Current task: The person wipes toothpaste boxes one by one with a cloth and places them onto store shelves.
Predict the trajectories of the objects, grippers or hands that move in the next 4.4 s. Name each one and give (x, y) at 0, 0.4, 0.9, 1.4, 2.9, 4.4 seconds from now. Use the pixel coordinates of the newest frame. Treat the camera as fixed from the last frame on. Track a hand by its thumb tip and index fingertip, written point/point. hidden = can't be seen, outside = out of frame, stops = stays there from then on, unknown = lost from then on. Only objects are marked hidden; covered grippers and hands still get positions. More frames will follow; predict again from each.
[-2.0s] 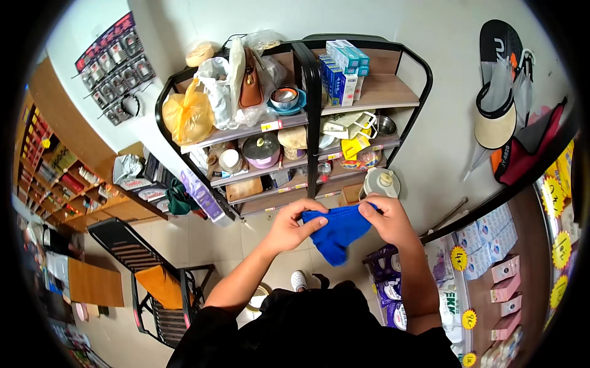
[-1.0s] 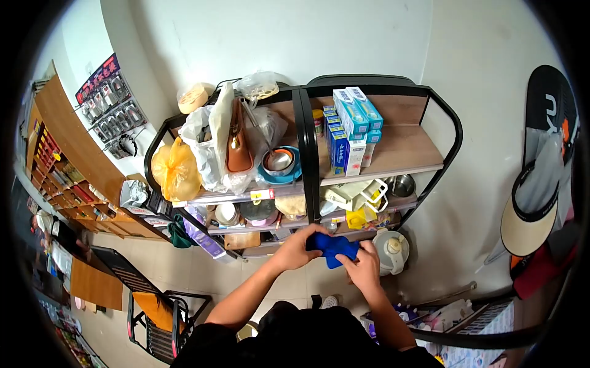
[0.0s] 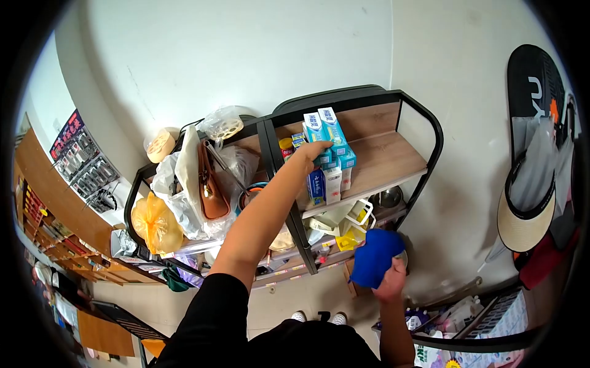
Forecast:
blue cloth: (375, 258) (378, 255) (339, 254) (338, 234) hidden hidden
blue and white toothpaste box: (317, 138) (300, 142) (311, 212) (314, 269) outside hidden
left hand: (333, 141)/(326, 145) (307, 148)/(311, 147) (315, 221)/(305, 206) (309, 288)/(309, 255) outside unknown
right hand: (392, 257)/(379, 242) (392, 244)/(373, 239) (335, 266)/(336, 256) (334, 249)/(338, 234) unknown

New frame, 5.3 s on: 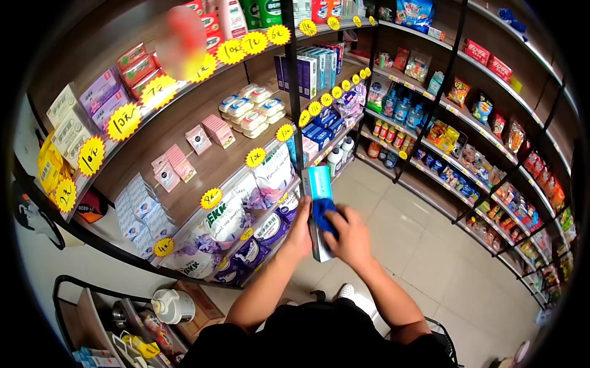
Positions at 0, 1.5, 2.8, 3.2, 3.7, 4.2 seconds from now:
blue cloth: (324, 216) (460, 172) (445, 111) (430, 115) (378, 91) (350, 82)
blue and white toothpaste box: (319, 212) (449, 159) (432, 106) (413, 105) (361, 80) (331, 65)
left hand: (307, 200)/(318, 193) (448, 166)/(445, 155) (424, 99)/(429, 101) (409, 102)/(407, 103) (369, 85)/(357, 78) (335, 72)/(326, 64)
right hand: (329, 233)/(328, 214) (458, 176)/(461, 170) (443, 104)/(439, 102) (423, 109)/(414, 109) (370, 88)/(363, 86) (343, 76)/(338, 75)

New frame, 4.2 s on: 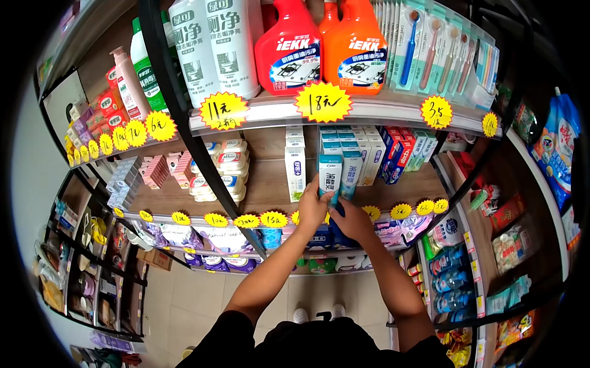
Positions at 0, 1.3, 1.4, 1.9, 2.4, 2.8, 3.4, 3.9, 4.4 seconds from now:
blue cloth: (341, 225) (357, 213) (357, 213) (354, 228) (253, 302) (173, 339) (115, 311) (94, 283) (79, 271)
left hand: (331, 194)/(323, 173) (336, 188)/(320, 168) (337, 188)/(319, 168) (331, 211)/(312, 193) (237, 296)/(245, 292) (166, 332)/(165, 332) (108, 311)/(109, 309) (87, 280)/(86, 279) (74, 272)/(74, 269)
right hand: (331, 211)/(339, 199) (348, 197)/(353, 188) (347, 197)/(353, 187) (350, 212)/(351, 208) (248, 298)/(243, 287) (171, 340)/(170, 332) (110, 301)/(112, 300) (94, 279)/(97, 283) (78, 265)/(80, 269)

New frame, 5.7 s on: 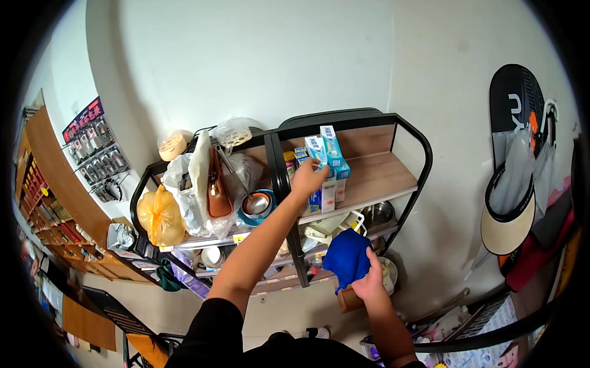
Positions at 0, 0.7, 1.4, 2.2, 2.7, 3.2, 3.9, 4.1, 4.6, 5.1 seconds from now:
blue cloth: (348, 257) (352, 239) (368, 211) (310, 216) (280, 219) (250, 317) outside outside hidden hidden
blue and white toothpaste box: (331, 146) (331, 144) (337, 159) (310, 229) (283, 250) (277, 266) outside outside hidden hidden
left hand: (327, 167)/(317, 163) (344, 153)/(322, 151) (337, 174)/(333, 161) (294, 235)/(299, 223) (265, 261)/(276, 247) (253, 281)/(269, 265) outside/(354, 362) outside unknown
right hand: (369, 247)/(351, 240) (371, 231)/(357, 225) (377, 212)/(363, 204) (317, 227)/(313, 209) (286, 237)/(279, 218) (257, 330)/(247, 314) outside outside unknown

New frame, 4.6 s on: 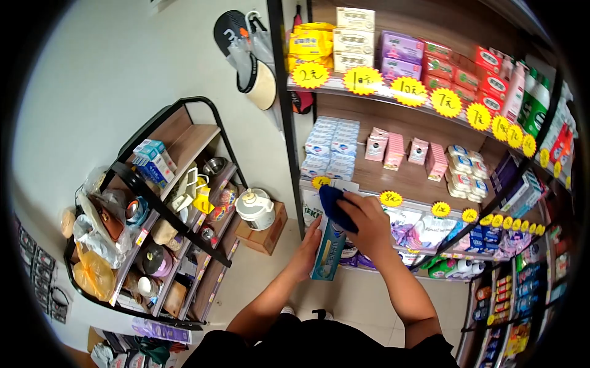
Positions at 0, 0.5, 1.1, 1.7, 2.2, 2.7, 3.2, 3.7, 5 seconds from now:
blue cloth: (336, 207) (363, 205) (323, 306) (359, 359) (474, 365) outside (451, 357) (510, 312) hidden
blue and white toothpaste box: (332, 232) (345, 250) (369, 265) (407, 324) outside (456, 366) (483, 330) (485, 326) (519, 327)
left hand: (317, 229)/(322, 217) (332, 239)/(343, 228) (349, 257)/(370, 261) (401, 311)/(412, 318) (435, 364)/(442, 362) (462, 358)/(465, 356) (487, 329)/(483, 330) (499, 300)/(496, 317) (515, 332)/(527, 319)
right hand: (348, 229)/(341, 204) (370, 227)/(368, 204) (324, 320)/(326, 304) outside/(366, 362) outside/(481, 366) outside outside/(457, 358) (502, 325)/(515, 312) unknown

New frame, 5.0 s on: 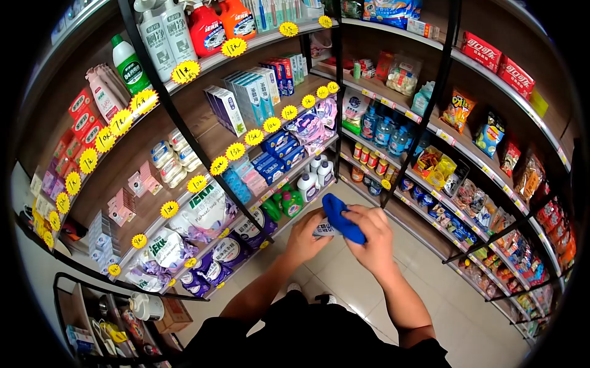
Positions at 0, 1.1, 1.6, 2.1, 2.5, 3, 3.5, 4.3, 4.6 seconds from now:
blue cloth: (341, 218) (323, 150) (291, 146) (316, 122) (315, 140) (288, 134) (272, 130) (281, 123) (280, 124)
blue and white toothpaste box: (325, 227) (288, 157) (277, 140) (287, 122) (277, 111) (265, 109) (250, 103) (244, 88) (242, 90)
left hand: (330, 233)/(327, 210) (268, 143)/(287, 142) (261, 133)/(274, 131) (267, 116)/(278, 110) (257, 101)/(270, 93) (258, 95)/(252, 93) (246, 94)/(237, 85) (241, 83)/(234, 78) (238, 82)/(229, 80)
right hand: (348, 233)/(347, 215) (320, 158)/(322, 148) (293, 152)/(290, 138) (315, 114)/(311, 117) (302, 130)/(296, 138) (281, 132)/(281, 130) (268, 125)/(268, 121) (276, 116)/(273, 115) (275, 117)/(272, 117)

